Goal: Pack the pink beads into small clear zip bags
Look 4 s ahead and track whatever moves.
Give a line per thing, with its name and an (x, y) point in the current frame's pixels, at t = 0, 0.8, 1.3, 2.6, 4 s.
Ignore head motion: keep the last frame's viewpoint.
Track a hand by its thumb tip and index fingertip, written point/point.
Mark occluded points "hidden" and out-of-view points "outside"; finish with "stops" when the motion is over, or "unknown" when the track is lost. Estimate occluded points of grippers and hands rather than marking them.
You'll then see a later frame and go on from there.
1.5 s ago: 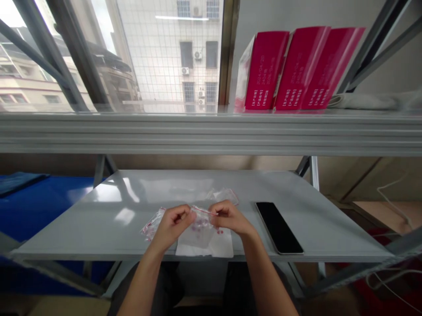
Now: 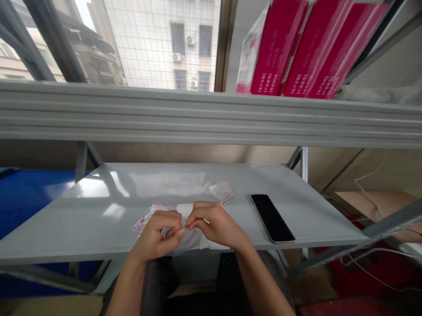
small clear zip bag with red seal: (189, 237) (224, 191) stops
left hand: (184, 229)/(169, 244) (159, 220)/(160, 210) (143, 213)/(145, 209) outside outside
right hand: (189, 222)/(185, 234) (238, 193)/(235, 193) (234, 211)/(227, 205) outside outside

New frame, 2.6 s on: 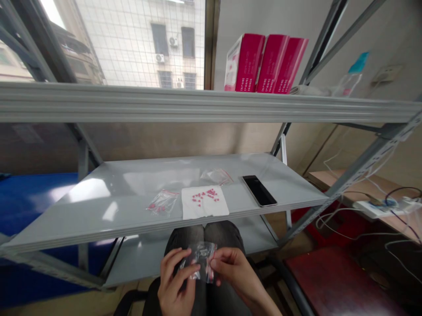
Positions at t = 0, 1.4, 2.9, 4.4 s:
small clear zip bag with red seal: (200, 262) (217, 273) (203, 236) (188, 194)
left hand: (190, 268)/(199, 269) (214, 268)/(214, 290) (212, 245)/(204, 221) (191, 202)/(189, 195)
right hand: (210, 262)/(208, 266) (222, 273)/(228, 280) (211, 234)/(215, 236) (217, 185)/(214, 187)

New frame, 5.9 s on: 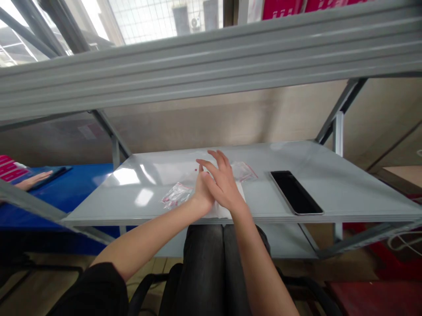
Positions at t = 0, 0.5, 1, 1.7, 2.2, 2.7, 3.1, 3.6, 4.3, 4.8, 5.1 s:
small clear zip bag with red seal: hidden hidden hidden (206, 201) (212, 237) (212, 240) (210, 239) (214, 236) (214, 232) (211, 236) (236, 169)
right hand: (204, 173)/(199, 163) (205, 172)/(194, 161) (220, 174)/(211, 160) (214, 208)/(219, 196) (216, 223)/(217, 227) (216, 223)/(221, 230) (224, 219)/(225, 220) (222, 224)/(225, 230) (221, 228)/(223, 235) (222, 240)/(221, 245) (249, 177)/(249, 181)

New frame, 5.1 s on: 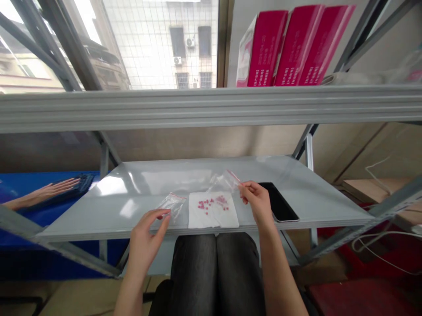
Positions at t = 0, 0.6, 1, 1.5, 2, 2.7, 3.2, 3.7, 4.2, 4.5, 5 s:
small clear zip bag with red seal: hidden (171, 206) (167, 212) (205, 237) (212, 250) (215, 275) (216, 273) (216, 274) (211, 264) (204, 260) (194, 193)
left hand: (169, 218)/(170, 214) (169, 217)/(171, 213) (160, 215)/(161, 214) (190, 252)/(198, 250) (193, 257)/(200, 259) (215, 267)/(211, 286) (207, 282)/(205, 294) (220, 287)/(219, 252) (220, 270)/(217, 252) (214, 264)/(210, 246) (200, 201)/(204, 191)
right hand: (238, 188)/(238, 191) (209, 200)/(206, 194) (174, 221)/(166, 212) (217, 225)/(208, 234) (223, 253)/(225, 260) (212, 275)/(219, 282) (223, 275)/(228, 285) (226, 273)/(230, 283) (218, 277)/(213, 279) (217, 278)/(213, 254) (233, 192)/(229, 191)

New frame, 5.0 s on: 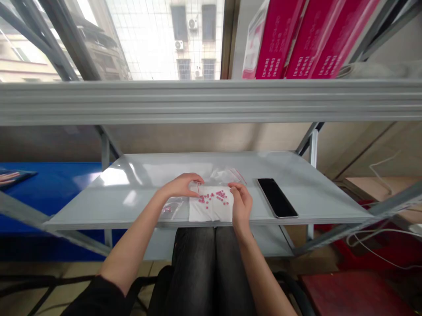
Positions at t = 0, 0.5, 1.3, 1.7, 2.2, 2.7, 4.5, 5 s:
small clear zip bag with red seal: (194, 187) (202, 185) (204, 185) (199, 189) (211, 225) (213, 232) hidden hidden
small clear zip bag with red seal: (171, 208) (171, 208) (171, 208) (171, 208) (171, 208) (171, 208) (213, 235) (214, 248)
left hand: (201, 196)/(204, 185) (198, 190)/(207, 186) (200, 187)/(207, 187) (202, 192)/(208, 180) (213, 220)/(211, 213) (208, 221)/(202, 232) unknown
right hand: (234, 188)/(230, 186) (229, 190)/(225, 188) (226, 192)/(222, 190) (224, 195)/(226, 188) (217, 225)/(223, 231) (220, 226)/(229, 236) (225, 227)/(203, 245) unknown

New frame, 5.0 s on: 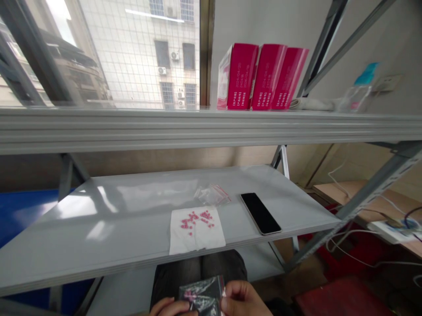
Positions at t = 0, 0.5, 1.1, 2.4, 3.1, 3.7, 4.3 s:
small clear zip bag with red seal: (198, 293) (201, 314) outside (188, 305) (175, 216) (178, 213) (179, 210)

